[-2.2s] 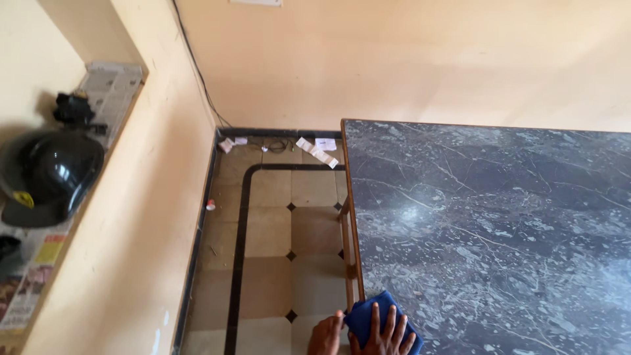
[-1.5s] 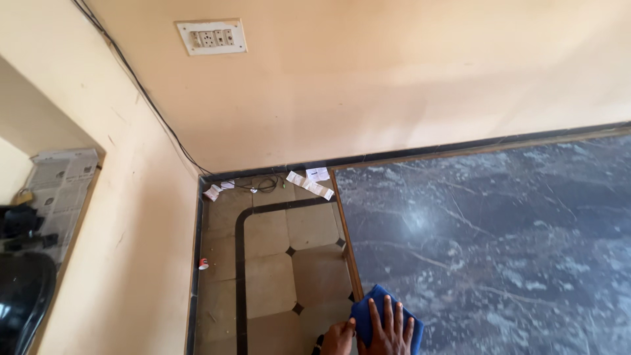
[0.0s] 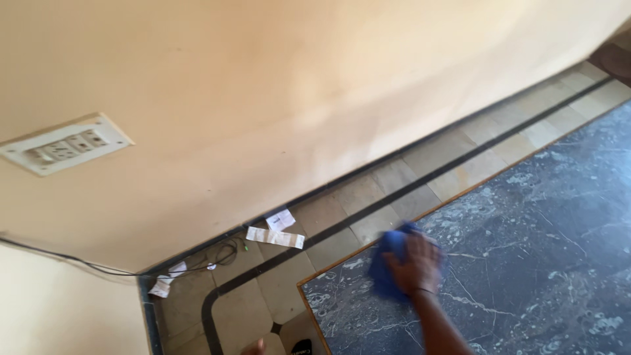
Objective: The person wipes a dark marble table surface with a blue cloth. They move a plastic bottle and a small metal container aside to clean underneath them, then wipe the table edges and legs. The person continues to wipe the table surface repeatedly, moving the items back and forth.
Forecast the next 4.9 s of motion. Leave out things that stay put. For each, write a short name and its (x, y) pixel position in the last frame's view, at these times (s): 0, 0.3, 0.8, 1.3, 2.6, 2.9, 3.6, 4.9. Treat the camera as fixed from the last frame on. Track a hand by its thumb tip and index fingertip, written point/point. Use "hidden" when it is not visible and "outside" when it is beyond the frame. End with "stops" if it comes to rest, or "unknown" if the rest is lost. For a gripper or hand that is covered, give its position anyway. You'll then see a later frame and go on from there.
blue cloth: (402, 262) (458, 309) outside outside outside outside outside (467, 282)
left hand: (258, 309)/(261, 315) (272, 351)/outside outside outside outside outside outside outside
right hand: (388, 257)/(407, 240) (439, 296)/(471, 280) outside outside outside outside outside (439, 297)/(454, 257)

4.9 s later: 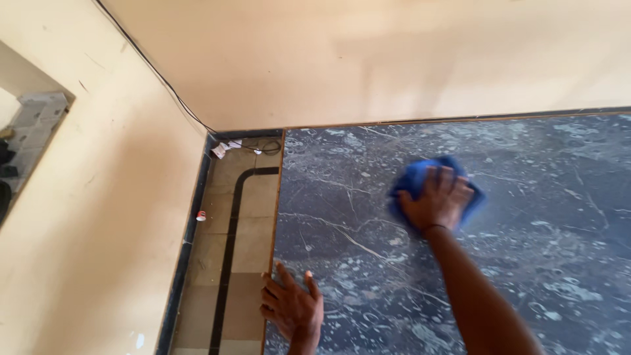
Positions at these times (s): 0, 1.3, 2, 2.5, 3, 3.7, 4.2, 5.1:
blue cloth: (434, 193) (417, 192) (318, 168) (433, 257) outside outside outside outside
left hand: (306, 272)/(274, 264) (302, 233)/(282, 219) (302, 228)/(285, 213) (309, 232)/(294, 215) outside outside outside outside
right hand: (398, 196)/(432, 167) (398, 202)/(412, 166) (296, 181)/(303, 149) (404, 263)/(420, 227) outside/(498, 353) outside outside outside

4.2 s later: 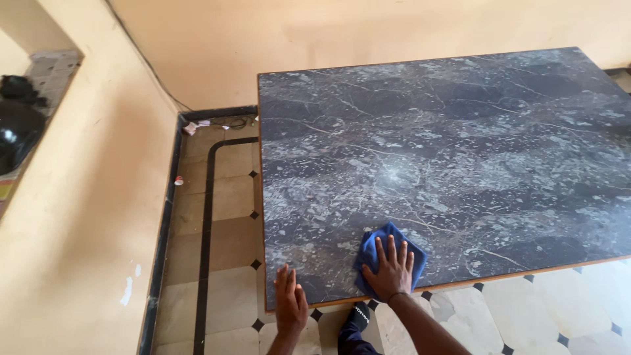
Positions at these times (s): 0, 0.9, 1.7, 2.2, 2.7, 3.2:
blue cloth: (389, 261) (341, 282) (344, 275) (378, 259) stops
left hand: (297, 286)/(292, 270) (316, 288)/(317, 274) (316, 280)/(314, 277) (323, 279)/(313, 270) (335, 286)/(319, 260) (334, 279)/(334, 266)
right hand: (364, 267)/(378, 238) (332, 291)/(327, 262) (352, 247)/(352, 246) (439, 254)/(436, 255) (432, 266)/(437, 247) (441, 277)/(440, 258)

